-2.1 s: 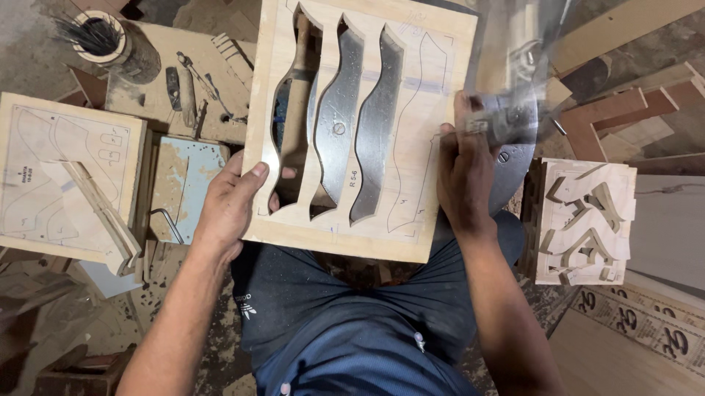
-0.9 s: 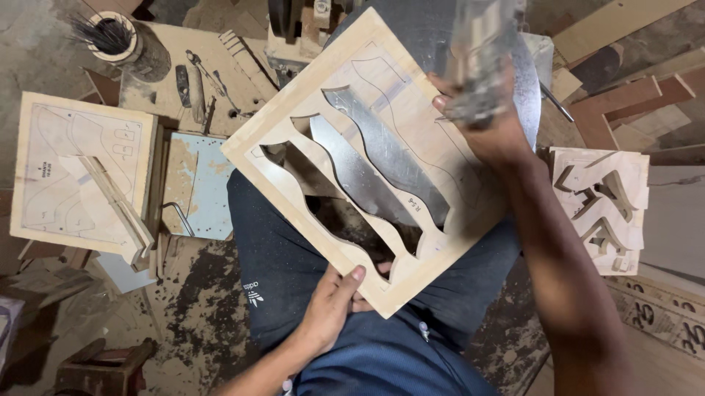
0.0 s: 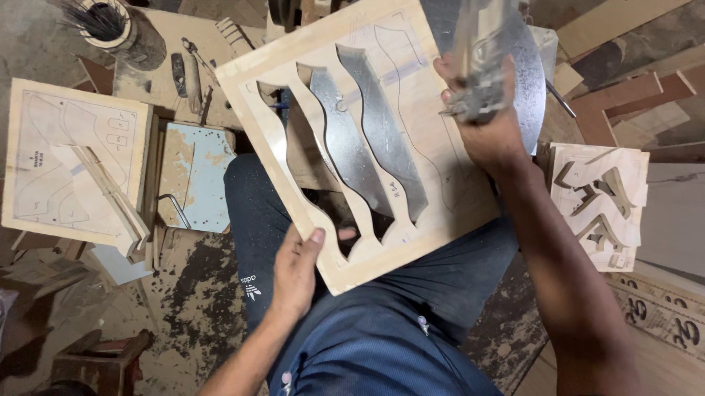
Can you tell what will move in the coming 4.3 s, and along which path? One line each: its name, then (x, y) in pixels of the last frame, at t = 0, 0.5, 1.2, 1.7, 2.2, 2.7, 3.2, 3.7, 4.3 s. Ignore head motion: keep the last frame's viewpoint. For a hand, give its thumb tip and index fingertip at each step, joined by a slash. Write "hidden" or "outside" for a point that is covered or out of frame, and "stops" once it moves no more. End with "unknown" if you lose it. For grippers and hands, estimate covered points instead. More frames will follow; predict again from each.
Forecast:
plywood board with wavy cutouts: (363, 141) (349, 113) (371, 70) (383, 65) (361, 110) (359, 107) (358, 99) stops
left hand: (318, 230)/(330, 221) (265, 164)/(278, 157) (275, 31)/(286, 34) (286, 14)/(300, 18) (281, 145)/(290, 131) (280, 152)/(290, 139) (280, 143)/(290, 130) (278, 141)/(288, 128) (276, 137)/(287, 123)
right hand: (446, 96)/(452, 55) (446, 111)/(446, 86) (434, 145)/(466, 114) (438, 139)/(468, 105) (456, 145)/(471, 116) (447, 186)/(459, 149) (443, 183)/(456, 148) (445, 179)/(454, 147) (439, 181)/(453, 146)

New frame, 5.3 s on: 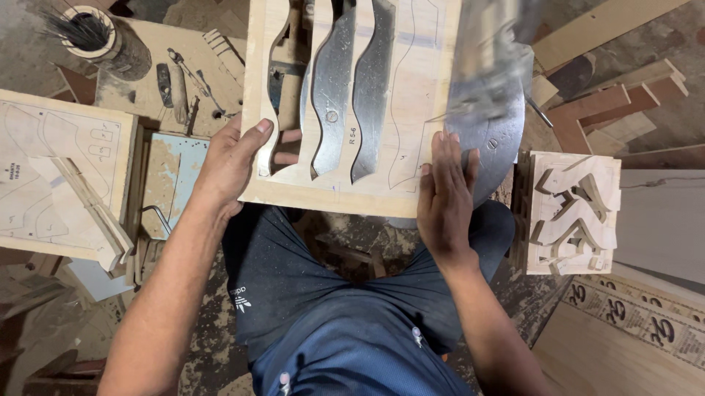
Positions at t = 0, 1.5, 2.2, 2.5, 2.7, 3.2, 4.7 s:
plywood board with wavy cutouts: (347, 88) (345, 76) (347, 71) (346, 66) (347, 63) (341, 60) (333, 128)
left hand: (267, 122)/(281, 113) (265, 108)/(279, 97) (264, 101)/(277, 89) (264, 97)/(276, 88) (265, 95)/(277, 87) (263, 95)/(275, 86) (233, 93)/(209, 42)
right hand: (428, 168)/(439, 136) (425, 156)/(435, 128) (430, 147)/(437, 122) (430, 141)/(441, 107) (430, 141)/(434, 130) (437, 134)/(433, 113) (453, 105)/(477, 55)

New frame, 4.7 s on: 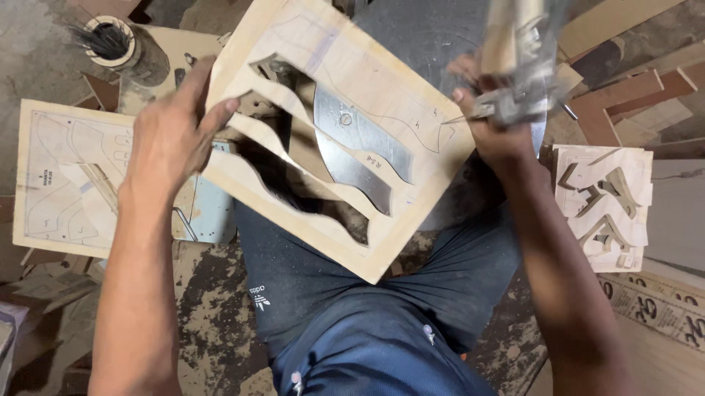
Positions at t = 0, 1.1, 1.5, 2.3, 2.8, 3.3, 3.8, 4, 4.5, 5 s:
plywood board with wavy cutouts: (336, 132) (339, 114) (343, 115) (344, 114) (354, 121) (350, 101) (346, 123) (335, 151) (362, 186) (444, 213)
left hand: (238, 102)/(214, 54) (237, 74)/(214, 36) (247, 64)/(219, 35) (245, 47)/(221, 20) (247, 74)/(223, 46) (247, 39)/(226, 13) (305, 49)/outside (425, 75)/(442, 29) (444, 97)/(462, 68) (425, 92)/(412, 68)
right hand: (460, 103)/(483, 50) (463, 81)/(480, 51) (532, 54)/(515, 61) (523, 80)/(517, 55) (463, 103)/(496, 65) (459, 136)/(497, 93) (443, 175)/(476, 124) (452, 169)/(456, 133) (471, 147)/(515, 91) (467, 313)/(491, 282)

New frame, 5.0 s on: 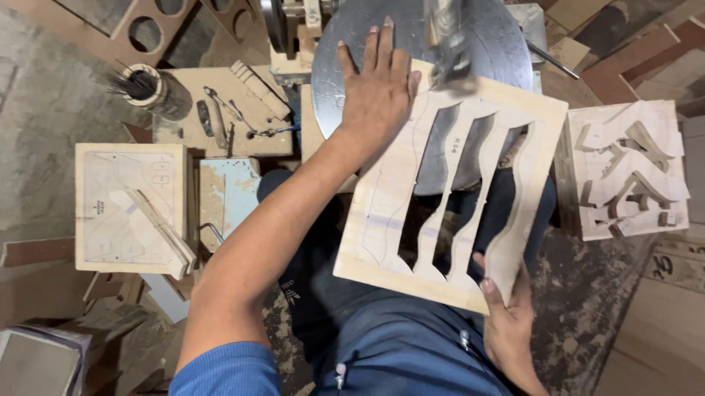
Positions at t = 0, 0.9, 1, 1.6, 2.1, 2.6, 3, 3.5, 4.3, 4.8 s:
plywood board with wavy cutouts: (449, 185) (448, 179) (447, 180) (461, 174) (479, 159) (487, 145) (488, 138) (480, 147) (460, 153) (461, 146)
left hand: (413, 74)/(397, 56) (414, 82)/(413, 46) (414, 83)/(412, 48) (410, 80)/(400, 44) (412, 81)/(391, 44) (415, 80)/(384, 40) (411, 77)/(379, 39) (408, 72)/(378, 31) (413, 65)/(396, 23) (408, 70)/(389, 28)
right hand: (487, 276)/(506, 245) (493, 270)/(525, 242) (492, 271)/(525, 245) (520, 250)/(551, 224) (546, 210)/(581, 186) (573, 190)/(595, 159) (576, 177)/(597, 145) (561, 193)/(587, 165) (526, 230)/(557, 197) (526, 222)/(560, 193)

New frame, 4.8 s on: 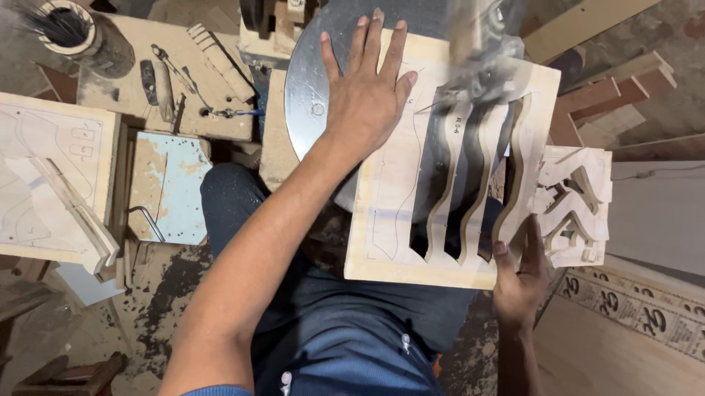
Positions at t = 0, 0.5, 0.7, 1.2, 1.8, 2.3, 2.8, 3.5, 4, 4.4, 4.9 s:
plywood board with wavy cutouts: (452, 163) (437, 169) (436, 169) (429, 167) (429, 172) (424, 168) (426, 169) (435, 161) (440, 151) (442, 145) (442, 135)
left hand: (412, 75)/(398, 24) (418, 77)/(413, 28) (418, 76)/(416, 29) (419, 70)/(423, 25) (424, 67)/(430, 24) (425, 64)/(433, 26) (419, 63)/(424, 29) (406, 90)/(401, 35) (404, 81)/(393, 29) (399, 78)/(382, 27) (394, 74)/(372, 25)
right hand: (500, 245)/(535, 220) (474, 263)/(510, 240) (468, 266)/(504, 242) (455, 270)/(492, 247) (439, 279)/(483, 254) (426, 279)/(472, 255) (433, 275)/(479, 251) (452, 259)/(493, 237) (467, 244)/(508, 220) (476, 232)/(514, 209) (490, 215)/(522, 189)

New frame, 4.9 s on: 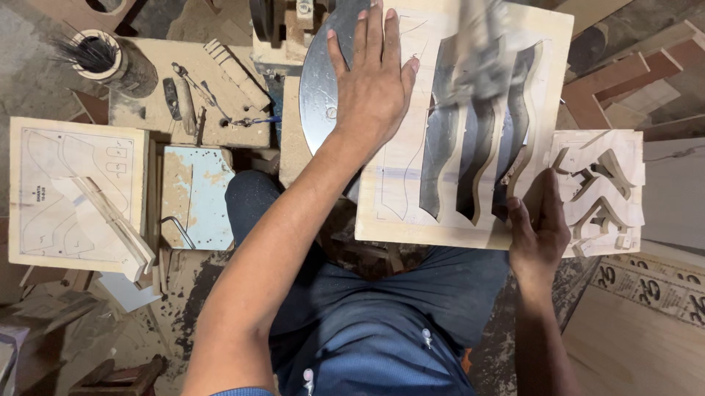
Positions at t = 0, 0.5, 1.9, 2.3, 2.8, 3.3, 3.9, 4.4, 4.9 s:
plywood board with wavy cutouts: (465, 121) (465, 118) (459, 111) (457, 108) (458, 101) (455, 87) (452, 70) (439, 59) (438, 59)
left hand: (413, 62)/(388, 15) (411, 60)/(384, 13) (403, 54)/(378, 8) (403, 50)/(380, 5) (403, 49)/(375, 2) (415, 101)/(398, 52) (406, 98)/(385, 52) (405, 91)/(377, 47) (404, 86)/(380, 42)
right hand: (518, 200)/(551, 172) (520, 191)/(551, 162) (515, 180)/(545, 153) (515, 178)/(545, 152) (523, 158)/(553, 132) (525, 142)/(553, 111) (531, 118)/(554, 81) (528, 87)/(540, 48) (528, 84)/(545, 47)

